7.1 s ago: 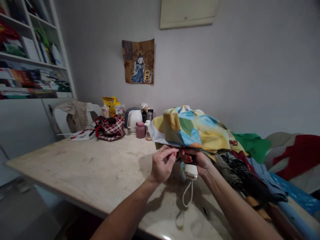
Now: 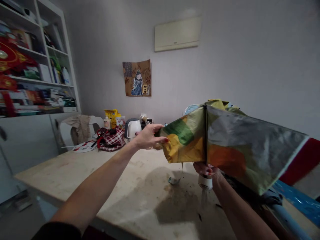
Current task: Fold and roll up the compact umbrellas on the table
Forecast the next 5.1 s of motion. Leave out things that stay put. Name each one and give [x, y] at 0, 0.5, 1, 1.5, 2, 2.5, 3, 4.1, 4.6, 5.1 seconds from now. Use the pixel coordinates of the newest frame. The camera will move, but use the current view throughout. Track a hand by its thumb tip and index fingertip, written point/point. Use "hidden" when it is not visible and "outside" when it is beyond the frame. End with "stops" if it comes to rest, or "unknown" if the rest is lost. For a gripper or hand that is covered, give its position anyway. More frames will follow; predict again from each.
yellow, green and blue patterned compact umbrella: [213, 140] [212, 132] [217, 133] [213, 133] [212, 132] [187, 140] [158, 142] [155, 146] [158, 142] [154, 142]
left hand: [170, 140]/[168, 133] [159, 141]/[158, 142] [166, 154]/[164, 152] [170, 152]/[167, 152] [167, 154]/[165, 153] [197, 165]/[192, 157] [179, 151]/[181, 151] [164, 163]/[158, 165] [159, 155]/[157, 163] [159, 154]/[158, 160]
right hand: [209, 165]/[210, 168] [209, 147]/[215, 158] [213, 147]/[219, 158] [209, 148]/[216, 160] [206, 149]/[211, 160] unknown

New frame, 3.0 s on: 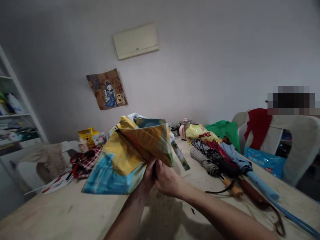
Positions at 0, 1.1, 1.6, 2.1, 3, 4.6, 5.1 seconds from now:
yellow, green and blue patterned compact umbrella: [135, 152] [133, 156] [133, 152] [132, 152] [139, 152] [145, 161] [144, 160]
left hand: [157, 154]/[160, 153] [149, 170]/[144, 174] [142, 164]/[142, 172] [141, 163]/[141, 170] [154, 170]/[152, 170] unknown
right hand: [155, 178]/[151, 164] [162, 151]/[164, 148] [169, 150]/[171, 153] [160, 158]/[159, 163] [155, 172]/[156, 173] [184, 183]/[187, 182] [175, 181]/[183, 181]

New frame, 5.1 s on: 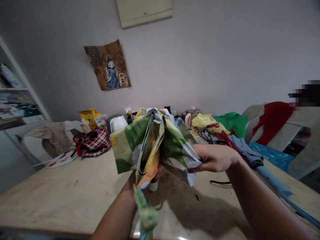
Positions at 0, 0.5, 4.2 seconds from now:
yellow, green and blue patterned compact umbrella: [153, 147] [133, 141] [132, 139]
right hand: [190, 172]/[197, 172] [233, 115]/[224, 112] [162, 159]/[154, 154]

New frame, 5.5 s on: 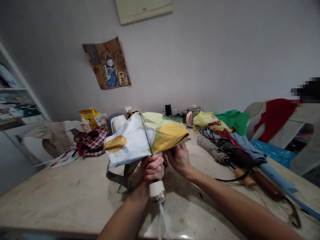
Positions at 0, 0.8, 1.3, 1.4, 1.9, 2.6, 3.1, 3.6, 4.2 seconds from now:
yellow, green and blue patterned compact umbrella: [146, 140] [137, 138] [132, 139] [133, 140] [131, 138] [145, 140] [132, 139] [141, 138] [140, 142]
left hand: [151, 157]/[149, 161] [145, 153]/[142, 157] [138, 154]/[136, 158] [140, 154]/[138, 159] [139, 153]/[136, 161] [150, 159]/[150, 164] [141, 155]/[140, 159] [153, 153]/[149, 157] [163, 154]/[158, 158]
right hand: [169, 150]/[169, 145] [177, 145]/[175, 145] [166, 152]/[167, 150] [167, 152]/[167, 150] [171, 153]/[169, 148] [164, 159]/[164, 156] [169, 158]/[169, 155] [170, 158]/[169, 160] [173, 143]/[174, 143]

